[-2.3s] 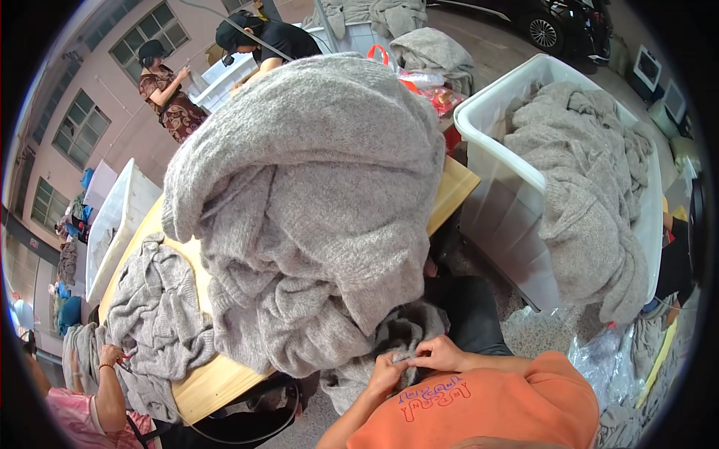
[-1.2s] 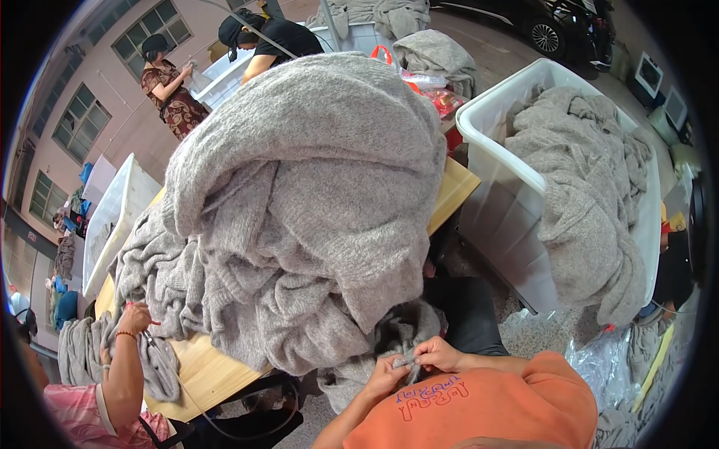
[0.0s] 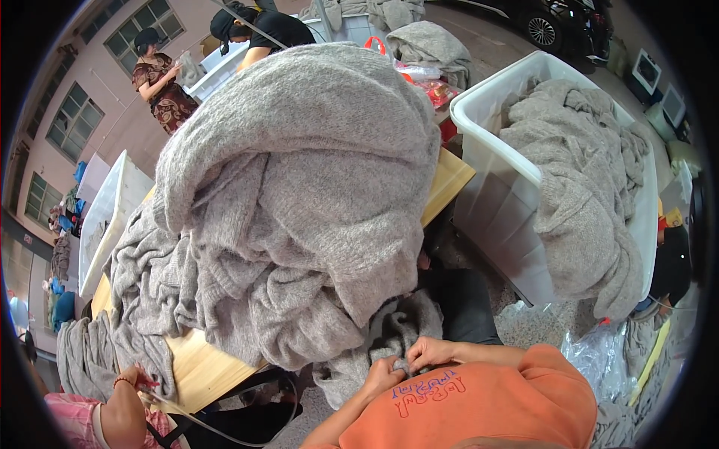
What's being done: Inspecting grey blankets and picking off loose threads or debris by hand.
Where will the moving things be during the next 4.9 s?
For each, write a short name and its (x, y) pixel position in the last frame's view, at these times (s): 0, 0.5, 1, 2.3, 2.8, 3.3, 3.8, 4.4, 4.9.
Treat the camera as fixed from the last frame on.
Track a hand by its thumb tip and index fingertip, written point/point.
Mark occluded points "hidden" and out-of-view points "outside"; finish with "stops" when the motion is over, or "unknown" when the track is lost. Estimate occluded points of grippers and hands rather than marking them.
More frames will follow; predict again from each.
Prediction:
grey knitted blanket: (388, 337) (388, 336) (388, 333) (389, 337) (390, 339) (384, 362) (435, 335) (440, 313) (431, 310)
left hand: (402, 371)/(401, 367) (397, 360)/(397, 357) (409, 362)/(407, 352) (411, 372)/(405, 367) (411, 370)/(407, 368) (341, 428)/(346, 423) (408, 373)/(406, 366) (428, 341)/(432, 338) (420, 326)/(408, 315)
right hand: (411, 372)/(413, 372) (404, 361)/(404, 363) (406, 360)/(406, 362) (410, 370)/(410, 372) (408, 368)/(408, 368) (403, 339)/(399, 316) (476, 319)/(454, 309) (444, 337)/(438, 323) (429, 333)/(430, 332)

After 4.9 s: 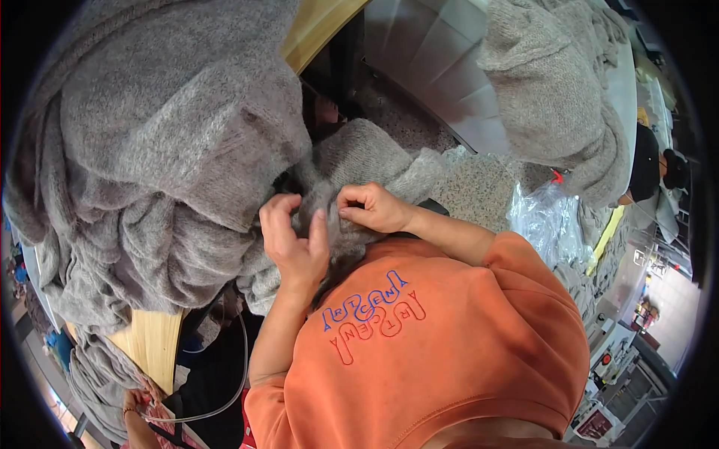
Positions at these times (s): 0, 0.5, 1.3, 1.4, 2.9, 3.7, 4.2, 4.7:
left hand: (323, 214)/(302, 203) (322, 219)/(319, 221) (328, 225)/(318, 228) (325, 226)/(317, 228) (329, 237)/(324, 252) (346, 244)/(332, 195) (340, 233)/(328, 218) (331, 231)/(332, 225)
right hand: (343, 215)/(344, 213) (338, 223)/(341, 212) (341, 225)/(345, 224) (339, 227)/(345, 226) (340, 240)/(336, 229) (351, 246)/(350, 244) (340, 222)/(343, 229) (343, 235)/(344, 235)

